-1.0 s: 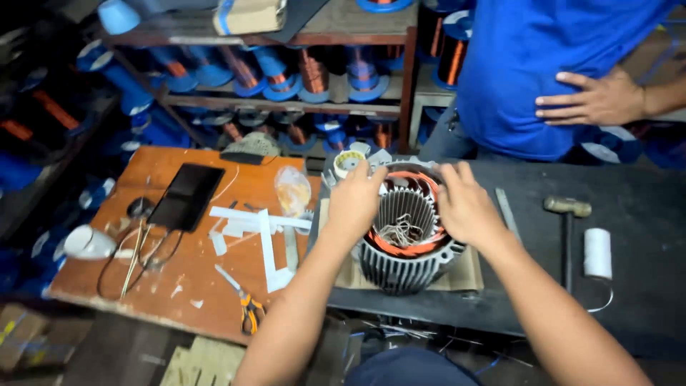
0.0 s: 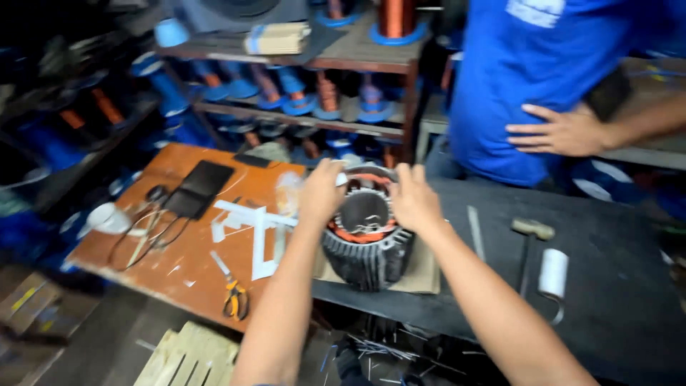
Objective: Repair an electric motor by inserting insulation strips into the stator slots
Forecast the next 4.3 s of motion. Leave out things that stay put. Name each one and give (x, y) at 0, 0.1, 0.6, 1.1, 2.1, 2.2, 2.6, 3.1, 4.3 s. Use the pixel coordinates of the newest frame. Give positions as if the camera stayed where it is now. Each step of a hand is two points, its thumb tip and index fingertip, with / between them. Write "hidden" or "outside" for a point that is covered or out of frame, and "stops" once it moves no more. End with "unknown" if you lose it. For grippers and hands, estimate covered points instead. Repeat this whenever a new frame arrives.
small white insulation strip: (341, 179) (339, 180) (334, 176) (325, 174) (334, 173) (335, 172) (336, 179) (341, 184) (345, 187)
left hand: (344, 183)/(344, 172) (342, 183)/(341, 171) (338, 174)/(338, 171) (331, 166)/(333, 169) (339, 177)/(339, 180) (335, 179)/(331, 172) (337, 183)/(335, 174) (336, 189)/(336, 177) (339, 191)/(344, 173)

